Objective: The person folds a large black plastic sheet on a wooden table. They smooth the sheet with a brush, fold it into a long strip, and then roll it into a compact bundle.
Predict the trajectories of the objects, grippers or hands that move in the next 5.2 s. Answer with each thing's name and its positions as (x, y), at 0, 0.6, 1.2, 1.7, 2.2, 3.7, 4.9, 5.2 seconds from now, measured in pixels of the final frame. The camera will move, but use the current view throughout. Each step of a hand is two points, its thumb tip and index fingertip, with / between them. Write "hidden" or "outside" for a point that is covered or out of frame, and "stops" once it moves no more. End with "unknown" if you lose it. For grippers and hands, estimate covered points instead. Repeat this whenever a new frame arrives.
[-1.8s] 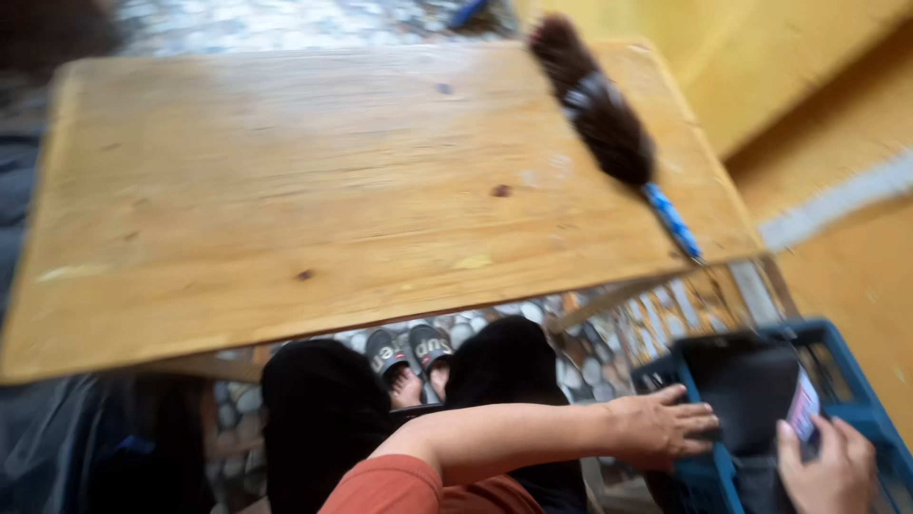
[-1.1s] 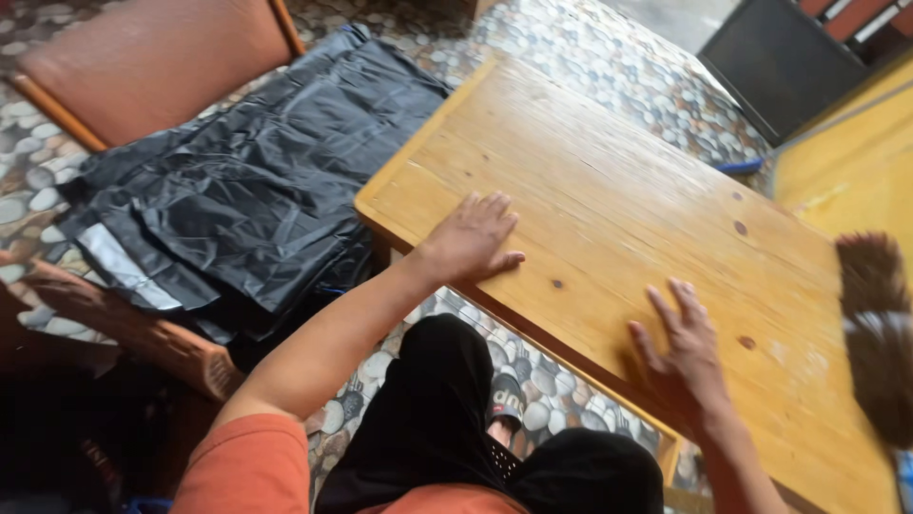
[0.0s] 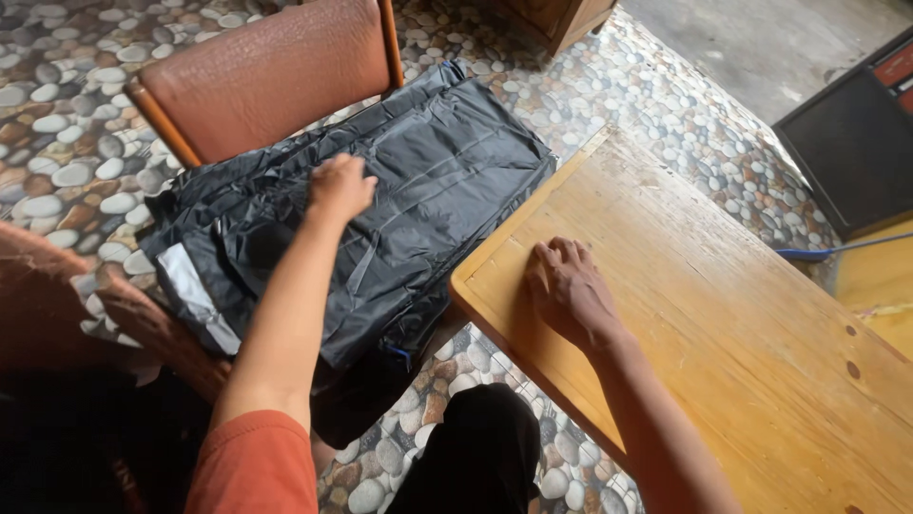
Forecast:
black plastic sheet with silver stripe: (357, 214) (360, 213) (334, 216) (319, 218) (319, 221) (291, 235) (686, 342) (749, 360)
left hand: (373, 182)/(361, 170) (344, 198)/(304, 180) (280, 162)/(275, 150) (243, 164)/(251, 160) (229, 163)/(238, 148) (181, 186)/(194, 168) (629, 217)/(644, 200) (716, 257)/(732, 238)
right hand: (529, 278)/(538, 251) (528, 284)/(536, 253) (394, 252)/(410, 232) (398, 239)/(391, 257) (377, 258)/(376, 290) (374, 243)/(377, 235) (706, 427)/(671, 411) (789, 478)/(759, 457)

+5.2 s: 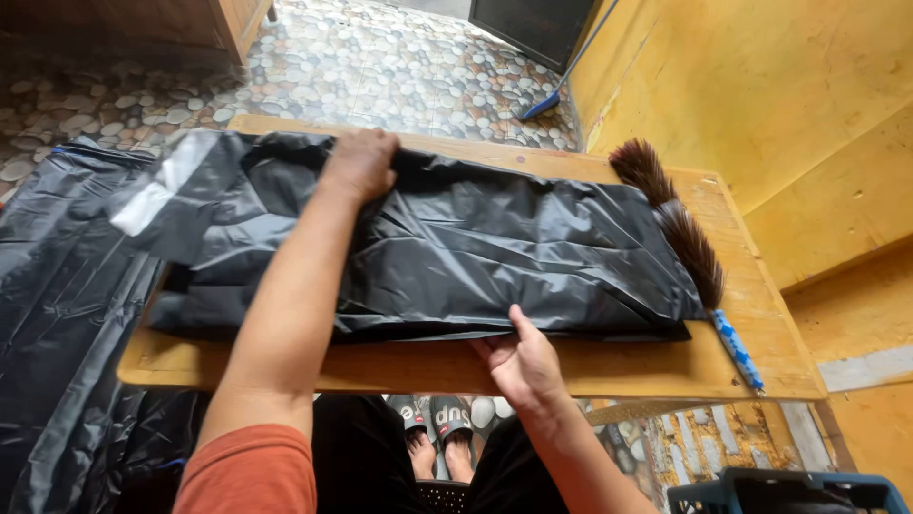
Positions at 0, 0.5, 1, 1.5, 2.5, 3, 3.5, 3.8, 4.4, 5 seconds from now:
black plastic sheet with silver stripe: (428, 243) (437, 243) (428, 255) (453, 243) (471, 242) stops
brown feather duster with blue handle: (688, 250) (688, 250) (688, 250) (699, 251) (439, 263) (719, 246) (387, 234) (299, 257) (401, 255) (744, 246)
left hand: (393, 173)/(394, 150) (291, 216)/(242, 181) (255, 255)/(211, 223) (241, 219)/(206, 209) (393, 265)/(378, 234) (382, 270)/(355, 230) (320, 281)/(303, 252) (297, 281)/(299, 257) (349, 243)/(344, 210) (351, 262)/(329, 232)
right hand: (514, 302)/(494, 302) (532, 319)/(553, 268) (593, 303)/(600, 279) (725, 309)/(732, 307) (496, 371)/(490, 325) (678, 347)/(711, 309) (420, 341)/(421, 281) (383, 365)/(380, 309) (446, 361)/(440, 318) (713, 347)/(725, 319)

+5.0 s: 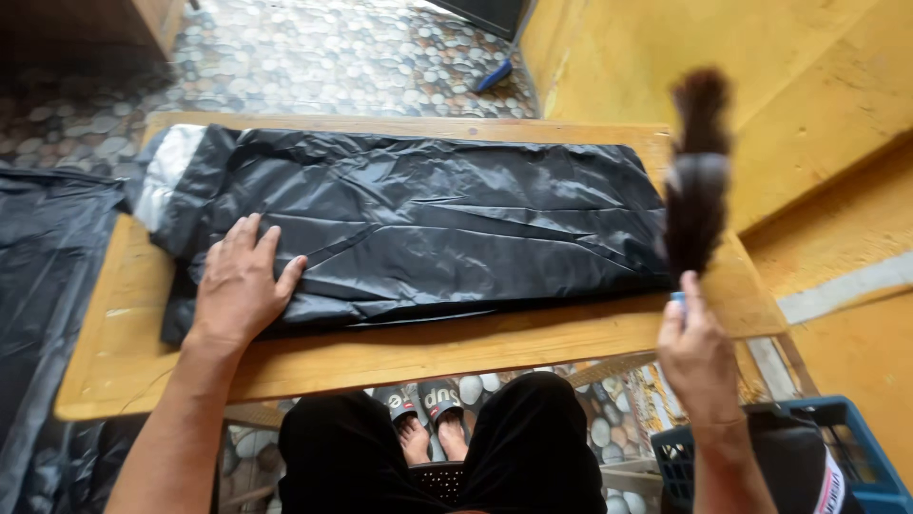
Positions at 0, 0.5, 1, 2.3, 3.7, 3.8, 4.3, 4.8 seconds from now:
black plastic sheet with silver stripe: (421, 228) (421, 228) (421, 228) (422, 222) (417, 223) (416, 222) (420, 227) (407, 241)
brown feather duster with blue handle: (696, 200) (252, 266) (670, 202) (684, 201) stops
left hand: (304, 262)/(275, 232) (275, 233)/(232, 197) (289, 262)/(247, 227) (226, 226)/(213, 243) (396, 299)/(422, 267) (395, 296)/(421, 265) (345, 307)/(377, 272) (198, 304)/(227, 275)
right hand: (675, 303)/(684, 274) (327, 370)/(314, 316) (695, 280)/(697, 253) (648, 228)/(653, 241) (661, 238)/(663, 232) (676, 229)/(691, 221) (649, 278)/(611, 262) (669, 281)/(650, 262)

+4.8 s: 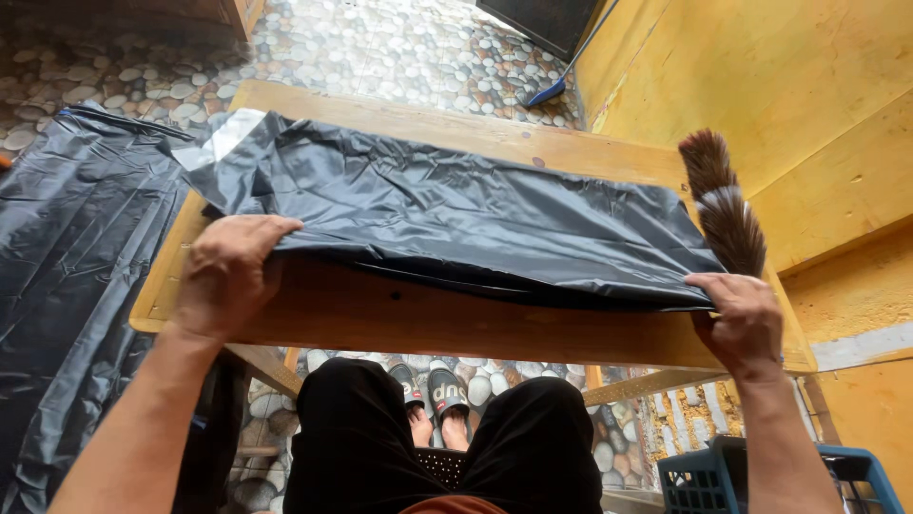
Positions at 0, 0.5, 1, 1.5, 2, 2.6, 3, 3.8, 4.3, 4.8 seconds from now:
black plastic sheet with silver stripe: (456, 221) (479, 193) (483, 207) (478, 205) (478, 205) (478, 205) (473, 204) stops
brown feather duster with blue handle: (730, 231) (730, 231) (730, 231) (731, 219) (658, 203) (498, 202) (522, 180) (522, 180) (551, 197) (421, 212)
left hand: (271, 242)/(300, 221) (241, 65)/(266, 56) (358, 114)/(331, 66) (341, 197)/(314, 154) (306, 230)/(261, 195) (314, 242)/(286, 253) (281, 236)/(282, 240) (225, 192)/(219, 174) (330, 211)/(298, 187) (308, 215)/(295, 188)
right hand: (704, 299)/(687, 277) (830, 188)/(835, 186) (662, 179)/(718, 138) (754, 319)/(774, 320) (687, 315)/(706, 283) (532, 304)/(558, 275) (550, 260)/(570, 263) (546, 259)/(564, 258) (549, 277)/(571, 257) (472, 319)/(466, 281)

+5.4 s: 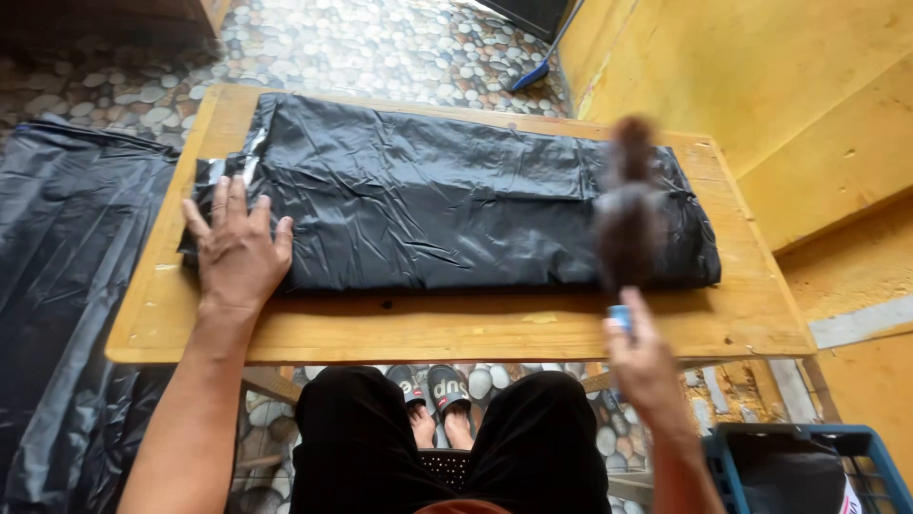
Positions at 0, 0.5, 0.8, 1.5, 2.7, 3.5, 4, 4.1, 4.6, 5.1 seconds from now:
black plastic sheet with silver stripe: (456, 200) (456, 200) (456, 200) (456, 200) (460, 204) (468, 201) (469, 208) (472, 206) (473, 209) (475, 87)
brown feather duster with blue handle: (629, 231) (390, 206) (305, 231) (654, 217) (714, 171) stops
left hand: (288, 221)/(268, 198) (263, 220)/(254, 193) (266, 194)/(253, 165) (305, 219)/(284, 205) (270, 168)/(189, 167) (269, 150)/(262, 165) (271, 130)/(250, 152) (287, 146)/(288, 170) (273, 173)/(278, 174) (221, 68)/(205, 47)
right hand: (612, 322)/(628, 288) (400, 309)/(404, 264) (372, 341)/(362, 291) (665, 317)/(668, 286) (697, 205)/(719, 207) (671, 195)/(665, 202) (669, 202)/(666, 209) (672, 202)/(666, 209) (672, 211)/(667, 206) (728, 148)/(745, 122)

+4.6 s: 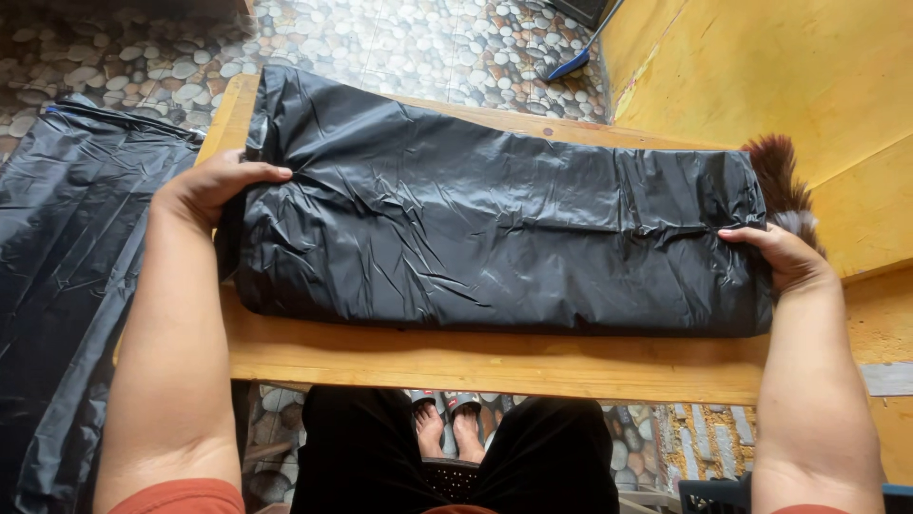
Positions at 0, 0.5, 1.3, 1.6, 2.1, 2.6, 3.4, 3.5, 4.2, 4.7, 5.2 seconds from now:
black plastic sheet with silver stripe: (499, 221) (512, 91) (471, 242) (450, 240) (462, 237) (462, 251) (460, 237) (456, 231) (469, 227) (478, 225) (481, 219)
left hand: (291, 174)/(297, 173) (238, 62)/(222, 39) (164, 223)/(247, 210) (147, 209)/(170, 171) (420, 367)/(452, 288) (414, 310)/(448, 295) (408, 264)/(421, 253) (407, 261)/(419, 251) (226, 289)/(277, 239) (232, 301)/(246, 246) (268, 281)/(256, 258)
right hand: (720, 234)/(713, 227) (794, 170)/(819, 141) (745, 277)/(740, 246) (663, 329)/(666, 275) (579, 330)/(551, 295) (545, 280)/(512, 269) (782, 361)/(757, 300) (799, 359)/(786, 298) (752, 297)/(760, 280) (758, 290)/(767, 279) (757, 284)/(762, 277)

